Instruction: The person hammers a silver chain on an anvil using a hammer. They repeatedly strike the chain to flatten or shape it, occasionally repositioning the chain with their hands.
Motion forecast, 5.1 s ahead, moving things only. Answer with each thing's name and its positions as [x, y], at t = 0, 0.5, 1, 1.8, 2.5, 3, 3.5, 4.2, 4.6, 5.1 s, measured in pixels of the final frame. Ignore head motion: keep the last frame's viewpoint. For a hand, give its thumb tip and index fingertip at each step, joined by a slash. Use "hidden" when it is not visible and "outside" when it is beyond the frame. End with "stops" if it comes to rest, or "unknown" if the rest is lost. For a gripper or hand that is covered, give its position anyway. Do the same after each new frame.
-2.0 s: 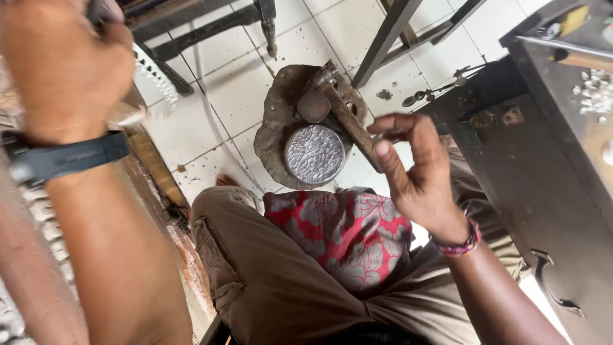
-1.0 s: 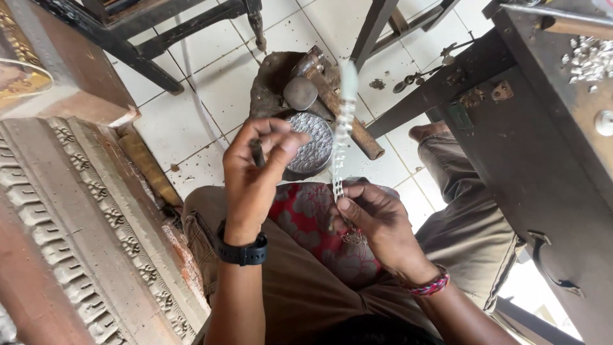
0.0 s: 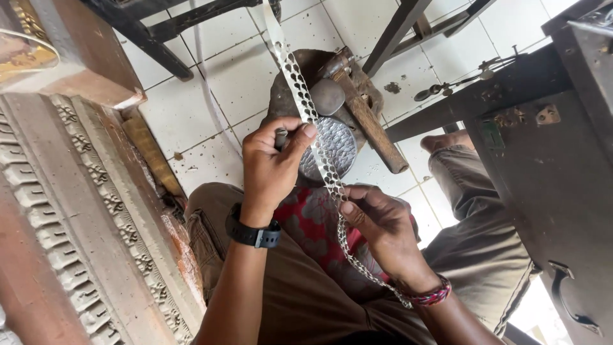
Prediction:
wooden-handled hammer: [362, 113] [362, 113] [362, 113] [362, 113] [362, 113] [362, 113] [362, 113] [362, 113] [363, 104] [453, 139]
small steel punch: [281, 138] [260, 151] [274, 157] [296, 151] [314, 163] [314, 165] [314, 165] [318, 162] stops
left hand: [312, 129]/[309, 131] [251, 133]/[268, 125] [262, 143]/[272, 136] [295, 152]/[292, 137] [321, 167]/[321, 153] [321, 168]/[320, 156] [321, 170]/[319, 157] [326, 164]/[324, 153] [327, 168]/[327, 157] [323, 169]/[323, 155]
right hand: [350, 202]/[341, 192] [337, 189]/[339, 180] [339, 193]/[341, 186] [339, 192]/[341, 185] [340, 191]/[343, 183] [341, 191]/[344, 182] [339, 190]/[342, 182] [355, 194]/[361, 179] [357, 125]/[363, 92] [450, 157]/[452, 122]

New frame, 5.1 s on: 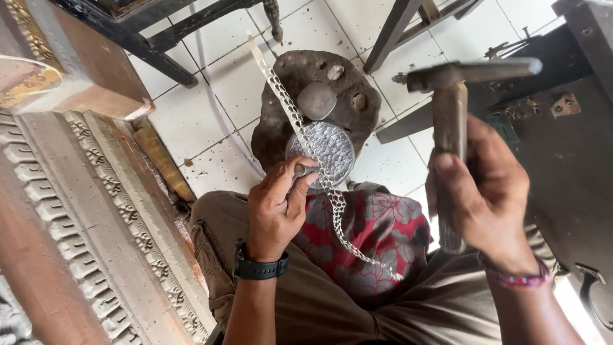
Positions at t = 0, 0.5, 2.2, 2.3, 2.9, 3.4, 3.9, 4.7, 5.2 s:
wooden-handled hammer: [450, 139] [432, 204] [353, 195] [389, 189] [370, 186] [368, 181] stops
perforated silver chain strip: [324, 179] [324, 191] [326, 197] [320, 195] [323, 191] [318, 180] stops
small steel punch: [306, 170] [310, 171] hidden [308, 173] [309, 181] [287, 167] [295, 170] [296, 170] [301, 173]
left hand: [312, 176]/[310, 162] [318, 179]/[315, 165] [308, 185]/[312, 175] [309, 184]/[310, 173] [315, 180]/[315, 171] [297, 169]/[296, 159] [306, 173]/[303, 160] [307, 173]/[305, 160] [313, 175]/[311, 164]
right hand: [444, 161]/[446, 121] [404, 236]/[414, 191] [352, 235]/[350, 184] [372, 221]/[388, 175] [331, 192]/[353, 190] [333, 189]/[354, 184] [334, 189]/[354, 184] [332, 189]/[353, 183] [337, 183]/[356, 184]

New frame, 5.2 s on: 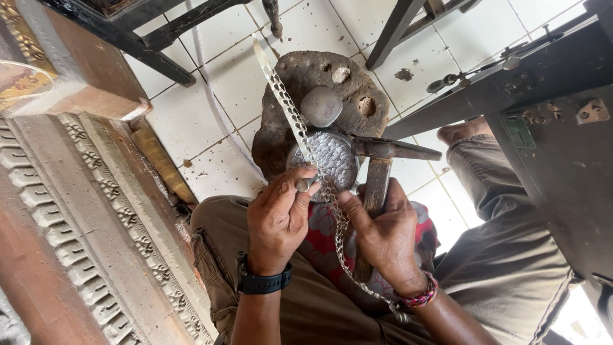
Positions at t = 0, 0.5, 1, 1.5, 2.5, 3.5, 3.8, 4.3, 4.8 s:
wooden-handled hammer: [374, 192] [407, 231] [373, 257] [345, 223] [367, 197] [367, 191] [368, 189] [365, 190] [388, 240]
perforated silver chain strip: [327, 190] [327, 203] [325, 205] [327, 207] [319, 204] [321, 193] [323, 194] [322, 201] [321, 211]
left hand: [320, 186]/[318, 174] [316, 190]/[313, 174] [314, 191]/[312, 175] [309, 194]/[310, 174] [312, 190]/[311, 180] [309, 186]/[307, 174] [313, 189]/[311, 177] stops
right hand: [345, 192]/[364, 192] [389, 247]/[404, 205] [400, 271]/[410, 284] [345, 252]/[335, 209] [336, 207]/[368, 205] [345, 198]/[363, 190] [344, 198]/[363, 190] [346, 198]/[357, 194] [382, 263]/[398, 220]

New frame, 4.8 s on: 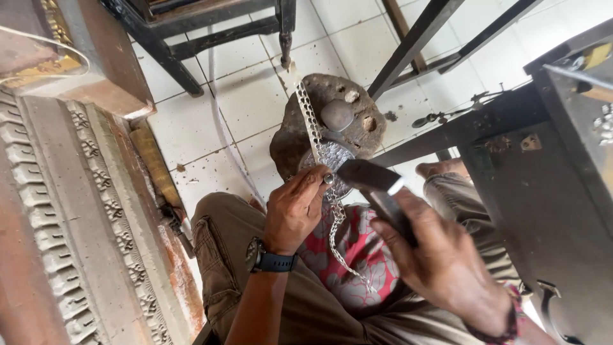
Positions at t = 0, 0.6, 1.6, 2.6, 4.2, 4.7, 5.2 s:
wooden-handled hammer: [391, 211] [401, 197] [362, 190] [363, 189] [516, 268] [421, 245] [355, 192]
perforated silver chain strip: [331, 196] [326, 194] [327, 180] [328, 182] [327, 202] stops
small steel punch: [329, 179] [326, 176] [309, 164] [315, 169] [319, 170] [320, 171] hidden
left hand: [326, 182]/[328, 166] [324, 185]/[325, 164] [318, 168]/[319, 157] [324, 173]/[324, 163] [318, 177]/[320, 161] [318, 177]/[322, 164] [306, 181]/[315, 171]
right hand: [384, 231]/[401, 194] [372, 204]/[404, 204] [340, 193]/[355, 191] [339, 194]/[355, 192] [461, 229]/[443, 228] [391, 231]/[405, 231] [349, 220]/[354, 177]

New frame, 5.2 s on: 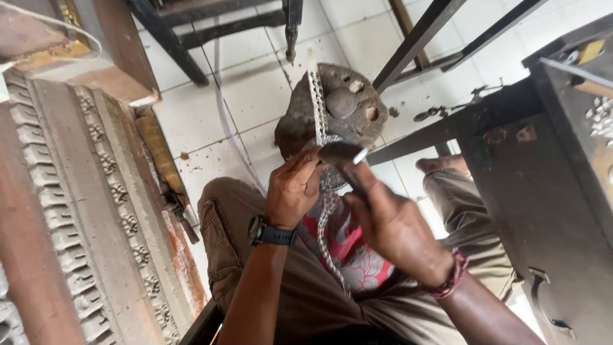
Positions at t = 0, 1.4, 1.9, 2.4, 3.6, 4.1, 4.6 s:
perforated silver chain strip: [329, 190] [325, 168] [326, 166] [325, 167] [324, 178] [325, 189] [324, 185]
left hand: [310, 171]/[319, 161] [319, 154]/[319, 144] [319, 153]/[320, 144] [321, 155]/[321, 147] [321, 157]/[320, 143] [319, 159]/[322, 147] [311, 164]/[318, 145]
right hand: [351, 206]/[356, 165] [336, 189]/[349, 189] [335, 188]/[348, 188] [339, 189]/[351, 189] [363, 196]/[367, 164] [344, 198]/[341, 169] [349, 195]/[344, 159]

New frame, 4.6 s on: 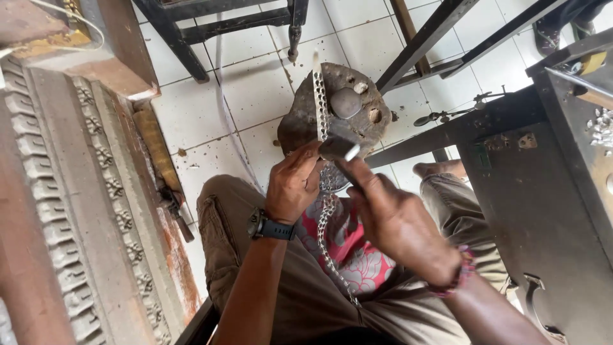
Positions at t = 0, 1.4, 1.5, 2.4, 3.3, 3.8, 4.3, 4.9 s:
wooden-handled hammer: [354, 174] [358, 184] [358, 182] [359, 183] [358, 181] [395, 184] [539, 255] [375, 187]
perforated silver chain strip: [327, 188] [326, 176] [324, 178] [323, 173] [328, 171] [329, 174] [325, 185] [322, 185]
left hand: [314, 166]/[322, 147] [324, 155]/[326, 146] [316, 151]/[318, 141] [319, 147]/[318, 134] [328, 158]/[330, 146] [322, 158]/[328, 142] stops
right hand: [354, 198]/[350, 162] [334, 186]/[349, 192] [335, 188]/[351, 190] [337, 188]/[351, 188] [335, 186]/[351, 185] [379, 194]/[400, 166] [559, 195]/[576, 197] [349, 192]/[366, 192]

